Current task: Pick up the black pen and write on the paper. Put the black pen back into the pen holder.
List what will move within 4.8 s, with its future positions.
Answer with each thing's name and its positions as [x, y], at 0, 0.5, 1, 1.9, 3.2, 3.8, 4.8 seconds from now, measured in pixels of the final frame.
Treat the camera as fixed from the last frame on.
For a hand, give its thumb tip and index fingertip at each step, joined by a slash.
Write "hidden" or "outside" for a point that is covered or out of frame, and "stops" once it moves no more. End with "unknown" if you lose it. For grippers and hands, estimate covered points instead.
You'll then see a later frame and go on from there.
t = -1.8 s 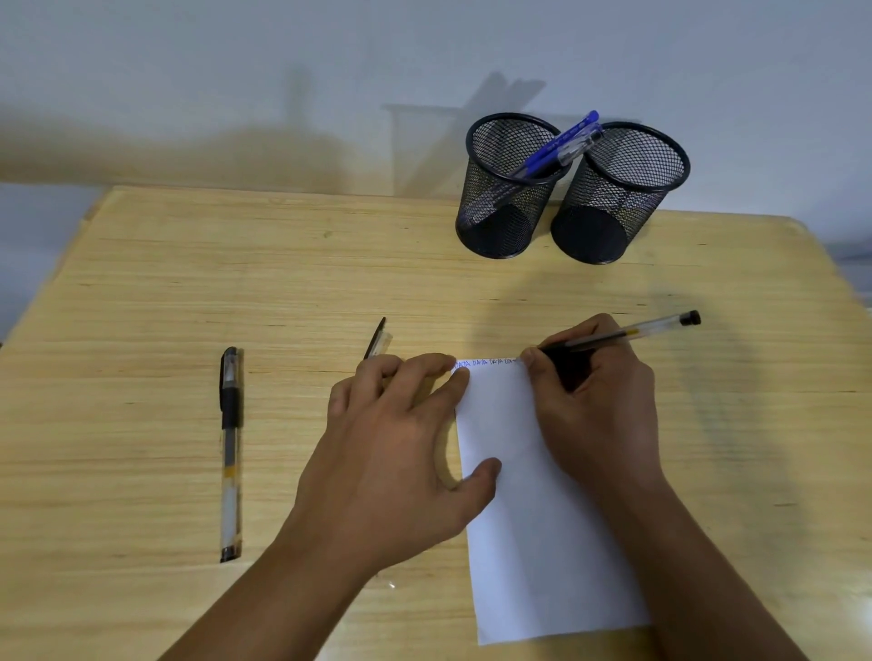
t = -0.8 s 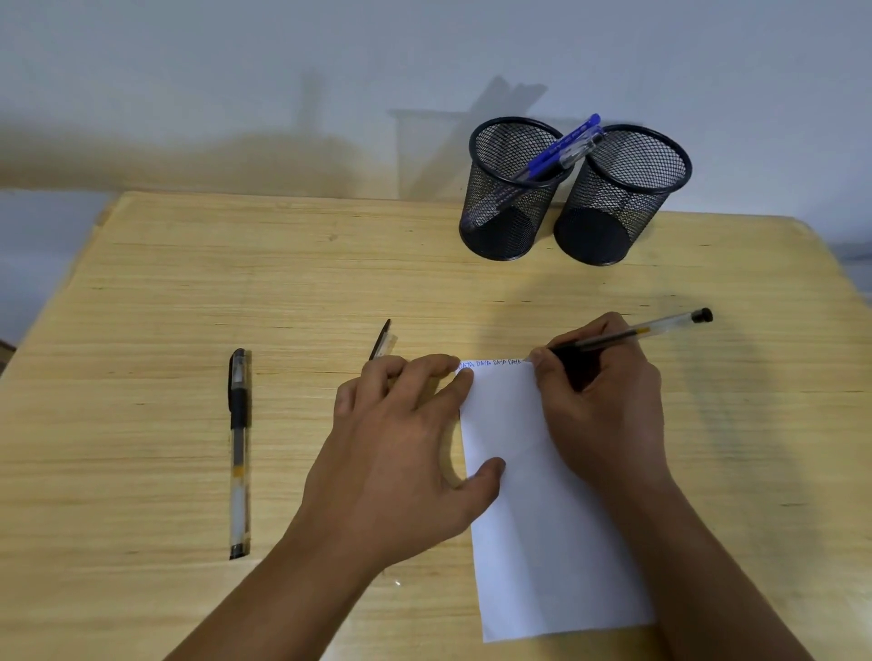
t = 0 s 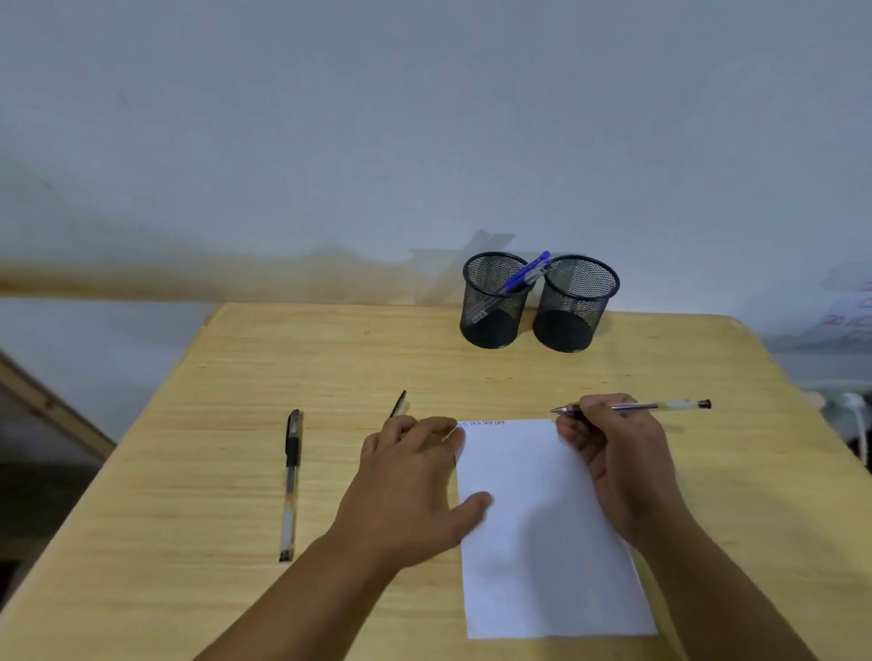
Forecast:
black gel pen with clear barrel: [632, 406] [653, 439] [618, 415] [595, 418] [586, 298] stops
black gel pen with white label: [290, 485] [290, 485] [290, 485] [290, 485] [290, 485] [290, 485] [352, 487]
pen cap with black clip: [398, 405] [398, 402] [462, 421] [520, 429] hidden [624, 274] [624, 274]
clear pen cap with black clip: [293, 425] [293, 425] [293, 425] [293, 425] [293, 425] [293, 425] [302, 471]
left hand: [488, 495]/[470, 438] [397, 402]/[392, 402] [455, 423]/[472, 419] [514, 428]/[528, 424] [597, 313]/[564, 308] [481, 400]/[480, 380] [300, 466]/[324, 457]
right hand: [581, 401]/[576, 404] [602, 437]/[592, 442] [562, 418]/[563, 419] [542, 431]/[547, 421] [595, 282]/[598, 276] [506, 383]/[505, 366] [366, 491]/[346, 481]

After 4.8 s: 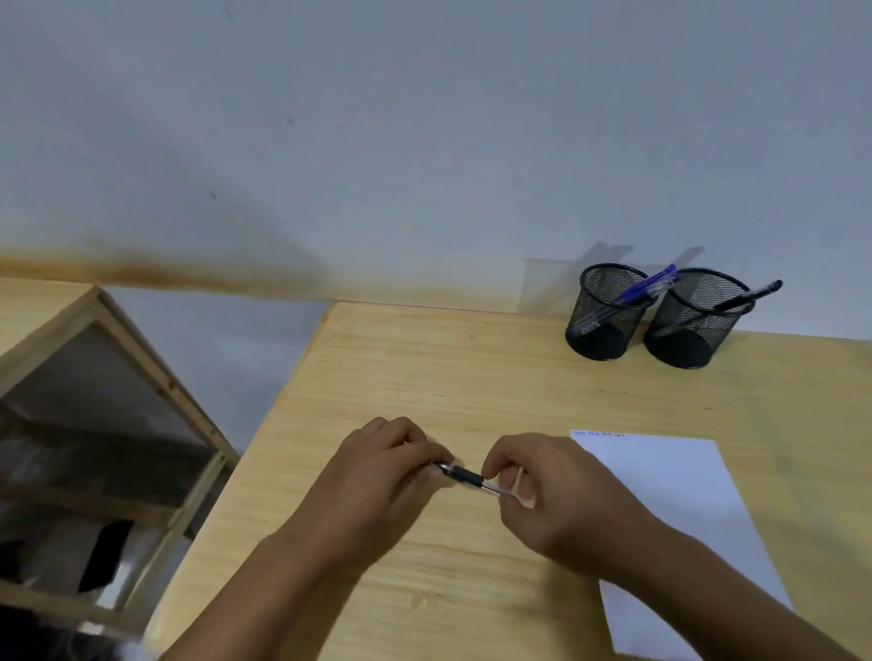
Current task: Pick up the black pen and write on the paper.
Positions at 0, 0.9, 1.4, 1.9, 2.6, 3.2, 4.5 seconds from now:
black gel pen with white label: [488, 487] [680, 464] [686, 470] [717, 519] [727, 418] [718, 421] [717, 422]
clear pen cap with black clip: [439, 466] [619, 444] [586, 424] [537, 423] stops
left hand: [442, 461]/[457, 455] [612, 441]/[634, 440] [582, 426]/[591, 417] [548, 433]/[541, 422] [640, 549]/[602, 477] [634, 539]/[598, 466] [633, 539]/[594, 464]
right hand: [504, 492]/[484, 480] [641, 453]/[638, 452] [677, 456]/[659, 452] [697, 465]/[688, 438] [666, 417]/[665, 412] [656, 425]/[664, 429] [653, 425]/[662, 429]

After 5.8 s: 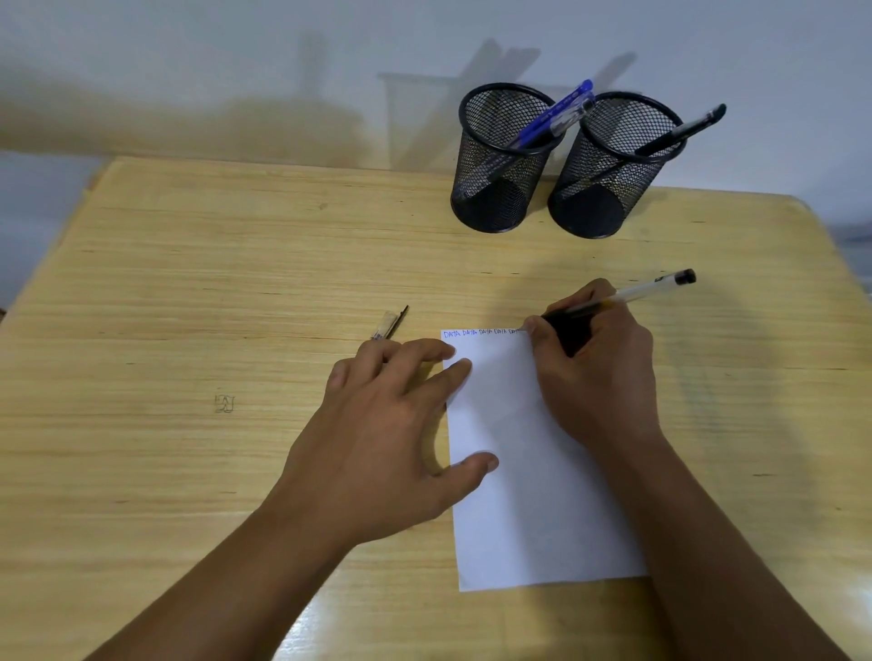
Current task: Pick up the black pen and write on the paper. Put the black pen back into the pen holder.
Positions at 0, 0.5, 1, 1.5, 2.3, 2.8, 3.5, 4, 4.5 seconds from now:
black gel pen with white label: [606, 303] [610, 302] [654, 301] [715, 340] [757, 354] [734, 364] [721, 304] [757, 124] [641, 150]
clear pen cap with black clip: [391, 324] [391, 324] [391, 324] [390, 333] [509, 352] [555, 355] [604, 339] hidden hidden
left hand: [489, 459]/[462, 370] [490, 459]/[462, 369] [495, 461]/[473, 374] [423, 343]/[417, 311] [516, 366]/[531, 344] [576, 377]/[595, 357] [632, 361]/[633, 331] [642, 221]/[605, 192] [642, 195]/[594, 163]
right hand: [536, 316]/[548, 318] [536, 316]/[550, 317] [571, 304]/[582, 310] [611, 342]/[620, 337] [645, 358]/[670, 345] [631, 366]/[647, 357] [662, 325]/[681, 320] [796, 128]/[779, 131] [667, 130]/[656, 140]

